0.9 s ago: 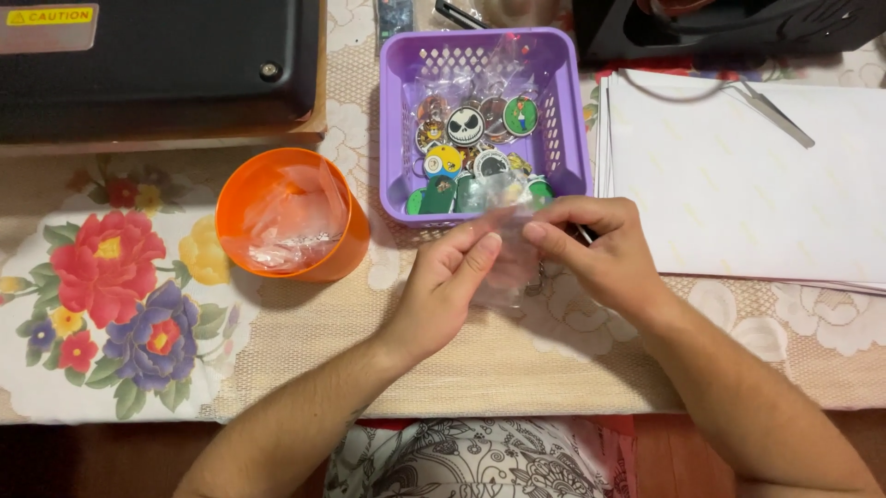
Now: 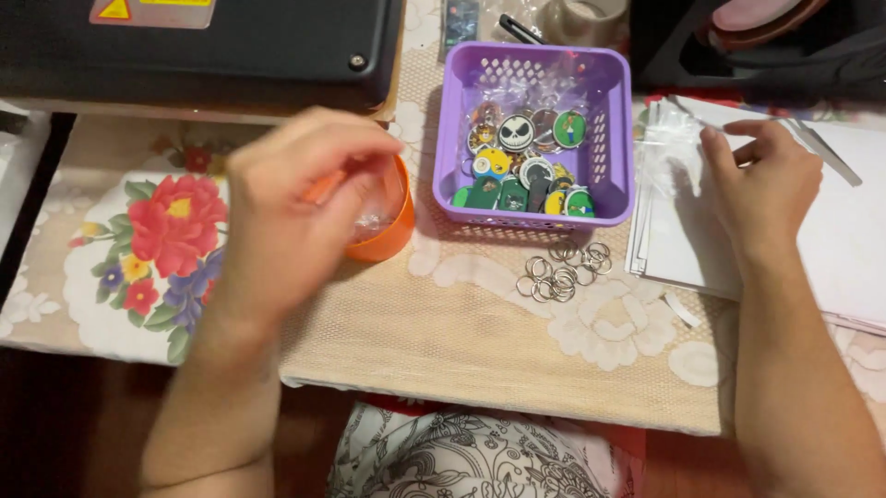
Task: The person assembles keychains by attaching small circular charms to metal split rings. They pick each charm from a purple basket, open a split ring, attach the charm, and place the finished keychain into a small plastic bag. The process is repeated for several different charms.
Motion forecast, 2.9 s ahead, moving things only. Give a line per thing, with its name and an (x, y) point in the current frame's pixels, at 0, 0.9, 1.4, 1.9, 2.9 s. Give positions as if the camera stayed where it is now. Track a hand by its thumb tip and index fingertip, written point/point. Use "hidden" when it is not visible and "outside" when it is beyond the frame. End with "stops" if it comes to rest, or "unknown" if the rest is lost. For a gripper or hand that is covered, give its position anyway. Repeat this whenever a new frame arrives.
small clear plastic bag: (371, 196) (487, 178) (581, 262) (602, 289) (673, 166)
small dark metal tool: hidden (713, 191) (674, 249) (715, 217) (789, 159)
left hand: (366, 167)/(396, 151) (457, 203)/(445, 194) (558, 278)/(547, 274) (577, 232)/(591, 223) (584, 283)/(599, 250)
right hand: (711, 129)/(725, 134) (668, 156)/(661, 169) (611, 248)/(607, 214) (616, 239)/(618, 246) (725, 134)/(754, 108)

